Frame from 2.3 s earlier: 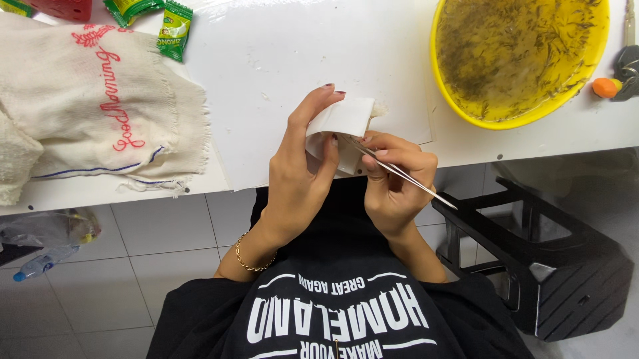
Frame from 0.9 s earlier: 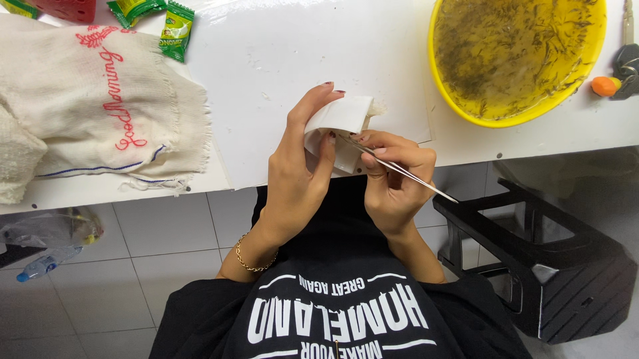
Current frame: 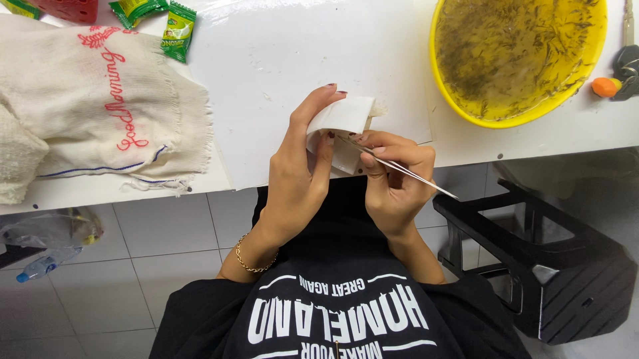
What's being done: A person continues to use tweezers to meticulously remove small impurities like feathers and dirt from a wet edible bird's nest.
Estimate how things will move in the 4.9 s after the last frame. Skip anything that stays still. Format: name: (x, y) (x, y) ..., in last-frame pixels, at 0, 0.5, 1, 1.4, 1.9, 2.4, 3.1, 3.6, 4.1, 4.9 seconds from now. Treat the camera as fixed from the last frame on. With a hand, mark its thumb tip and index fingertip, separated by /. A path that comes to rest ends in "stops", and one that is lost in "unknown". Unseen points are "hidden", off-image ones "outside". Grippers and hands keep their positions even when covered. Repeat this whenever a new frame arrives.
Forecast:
metal tweezers: (401, 169) (397, 170) (396, 168) (405, 170) (397, 171) (461, 178) (540, 208) (383, 131) (313, 216) (502, 163)
white curved plastic nest holder: (340, 124) (341, 124) (342, 125) (341, 127) (340, 127) (330, 118) (326, 121) (323, 134) (275, 149) (428, 146)
wet white edible bird's nest: (343, 147) (343, 148) (343, 150) (344, 150) (343, 150) (335, 116) (333, 121) (327, 139) (273, 162) (269, 227)
left hand: (326, 133)/(335, 96) (325, 135)/(334, 98) (326, 137)/(335, 98) (326, 138)/(335, 100) (326, 138)/(333, 100) (325, 137)/(304, 79) (325, 140)/(300, 80) (315, 157)/(285, 80) (207, 154)/(273, 83) (290, 246)/(290, 154)
right hand: (367, 154)/(385, 154) (362, 155)/(382, 153) (365, 153)/(384, 151) (374, 157)/(394, 156) (365, 155)/(386, 153) (428, 168)/(451, 164) (509, 193)/(540, 186) (358, 157)/(356, 117) (324, 207)/(301, 172) (463, 161)/(473, 121)

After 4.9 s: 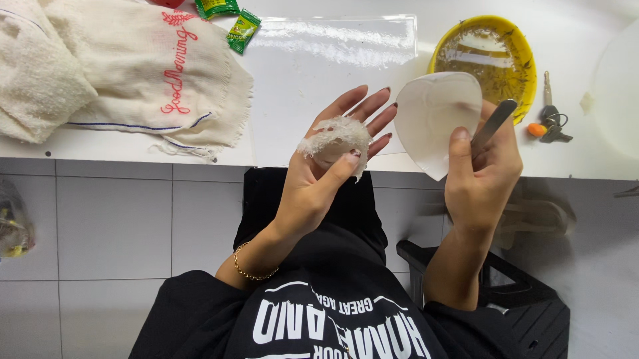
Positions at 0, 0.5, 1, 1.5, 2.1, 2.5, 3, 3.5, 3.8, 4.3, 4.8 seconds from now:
metal tweezers: (487, 132) (449, 128) (414, 130) (429, 142) (560, 173) (579, 140) (545, 127) (550, 162) (542, 161) (480, 158) (447, 139)
white curved plastic nest holder: (437, 122) (397, 131) (362, 129) (384, 146) (370, 135) (381, 108) (390, 102) (387, 103) (383, 109) (382, 115) (382, 118)
wet white edible bird's nest: (337, 143) (340, 153) (385, 141) (379, 145) (372, 135) (383, 109) (386, 98) (385, 101) (382, 109) (381, 113) (383, 117)
left hand: (357, 151)/(362, 91) (353, 148)/(374, 104) (395, 139)/(389, 113) (412, 141)/(420, 102) (355, 132)/(360, 97) (380, 109)/(378, 80) (387, 110)/(371, 64) (386, 119)/(374, 84) (382, 123)/(392, 106) (378, 123)/(384, 93) (376, 119)/(385, 98)
right hand: (462, 130)/(468, 105) (427, 134)/(421, 113) (399, 140)/(393, 122) (411, 154)/(404, 133) (556, 172)/(515, 175) (587, 138)/(563, 133) (539, 119)/(529, 120) (560, 158)/(539, 162) (560, 166)/(538, 156) (466, 160)/(468, 155) (432, 128)/(441, 133)

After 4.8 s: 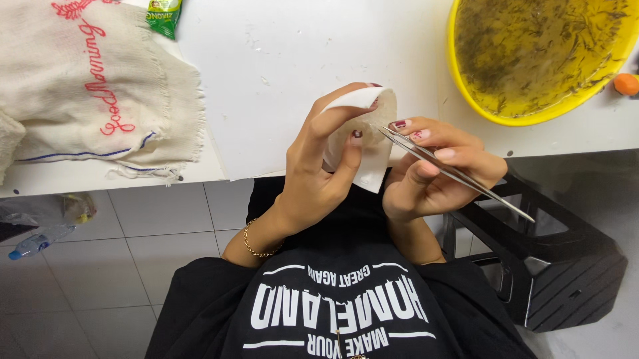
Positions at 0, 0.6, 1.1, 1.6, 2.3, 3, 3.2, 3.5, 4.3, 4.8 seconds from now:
metal tweezers: (456, 175) (442, 173) (437, 175) (438, 174) (439, 172) (430, 172) (431, 169) (431, 170) (633, 152) (454, 170)
white curved plastic nest holder: (361, 135) (363, 133) (364, 134) (365, 134) (364, 134) (364, 136) (364, 135) (364, 136) (358, 149) (364, 142)
left hand: (355, 134)/(362, 107) (351, 140)/(363, 120) (348, 132)/(364, 123) (350, 134)/(363, 122) (347, 129)/(361, 120) (346, 127)/(367, 110) (347, 126)/(369, 113) (345, 127)/(367, 114) (361, 144)/(352, 115) (372, 141)/(360, 127)
right hand: (431, 162)/(450, 156) (410, 155)/(427, 150) (403, 158)/(421, 153) (404, 157)/(423, 151) (402, 153)/(423, 148) (392, 151)/(414, 146) (393, 148)/(413, 144) (393, 147)/(413, 146) (638, 157)/outside (422, 157)/(445, 149)

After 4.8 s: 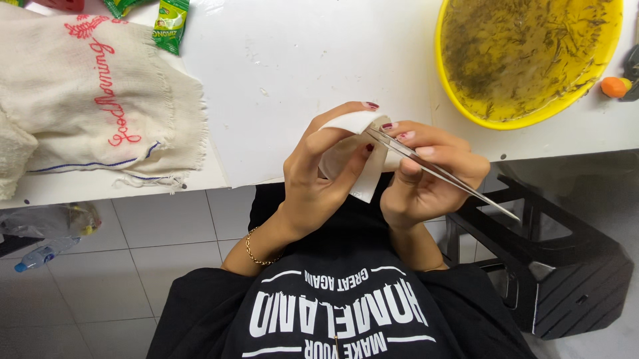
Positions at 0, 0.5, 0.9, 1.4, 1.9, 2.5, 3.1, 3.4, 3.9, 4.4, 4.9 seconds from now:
metal tweezers: (442, 174) (439, 170) (433, 172) (432, 171) (438, 169) (444, 163) (630, 160) (486, 176) (463, 168) (441, 174) (435, 173)
white curved plastic nest holder: (357, 150) (362, 141) (359, 144) (361, 142) (361, 143) (361, 143) (356, 153) (358, 152) (352, 141) stops
wet white edible bird's nest: (353, 148) (353, 149) (356, 144) (362, 144) (363, 145) (362, 143) (359, 144) (357, 148) (348, 137) stops
left hand: (365, 148)/(353, 136) (361, 141)/(361, 133) (366, 140)/(357, 128) (361, 137)/(356, 128) (360, 136)/(360, 124) (361, 136)/(358, 121) (356, 149)/(346, 136) (373, 155)/(345, 134) (373, 141)/(336, 120) (369, 138)/(335, 119) (367, 138)/(333, 116)
right hand: (411, 162)/(433, 155) (400, 151)/(422, 145) (400, 152)/(417, 150) (399, 151)/(417, 146) (405, 151)/(422, 147) (412, 147)/(430, 144) (637, 170)/outside (455, 173)/(478, 157) (439, 158)/(454, 153) (409, 156)/(425, 155) (402, 156)/(420, 153)

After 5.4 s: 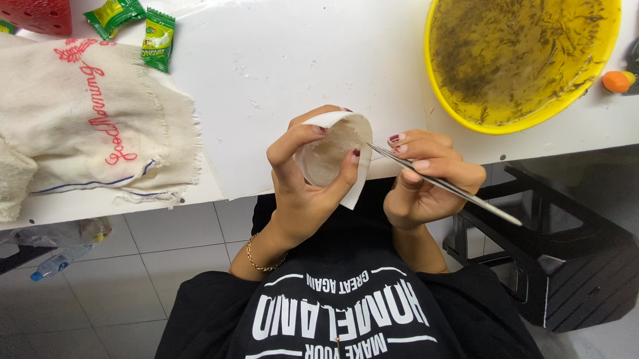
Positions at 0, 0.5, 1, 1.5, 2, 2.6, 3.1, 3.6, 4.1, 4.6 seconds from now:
metal tweezers: (443, 184) (601, 178) (433, 185) (423, 185) (427, 184) (428, 185) (606, 154) (459, 174) (439, 173) (439, 171)
left hand: (356, 151)/(318, 134) (353, 155)/(310, 133) (353, 151)/(312, 130) (354, 150)/(310, 129) (355, 150)/(312, 129) (354, 152)/(313, 128) (348, 157)/(306, 125) (343, 150)/(305, 120) (342, 150)/(310, 126) (346, 150)/(318, 136)
right hand: (411, 171)/(429, 166) (592, 169)/(609, 162) (404, 174)/(422, 169) (393, 169)/(411, 166) (398, 171)/(416, 167) (399, 168)/(417, 167) (580, 134)/(599, 131) (432, 175)/(454, 158) (408, 160)/(425, 157) (406, 158)/(423, 154)

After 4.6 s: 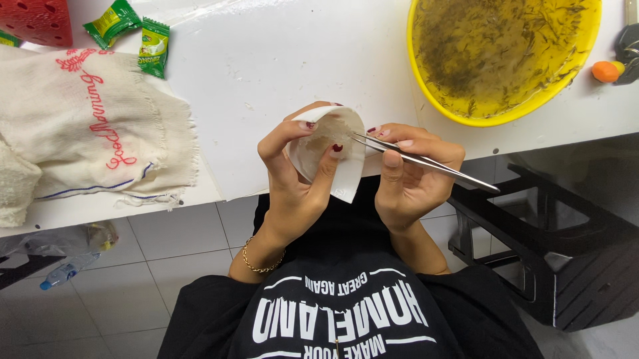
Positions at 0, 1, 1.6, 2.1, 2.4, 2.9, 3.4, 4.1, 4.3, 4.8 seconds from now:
metal tweezers: (425, 163) (412, 177) (406, 174) (404, 177) (402, 179) (412, 182) (408, 179) (408, 178) (407, 177) (403, 182)
white curved plastic nest holder: (329, 150) (332, 149) (338, 149) (339, 151) (338, 151) (340, 149) (342, 146) stops
wet white edible bird's nest: (324, 143) (330, 146) (342, 148) stops
left hand: (334, 145)/(305, 132) (338, 143)/(321, 135) (339, 146)/(329, 138) (330, 141)/(326, 132) (326, 140)/(324, 131) (326, 141)/(325, 134) (330, 143)/(335, 138) stops
right hand: (392, 151)/(409, 147) (378, 165)/(394, 162) (371, 162)/(386, 160) (370, 163)/(384, 163) (368, 166)/(383, 164) (379, 169)/(392, 166) (375, 165)/(390, 163) stops

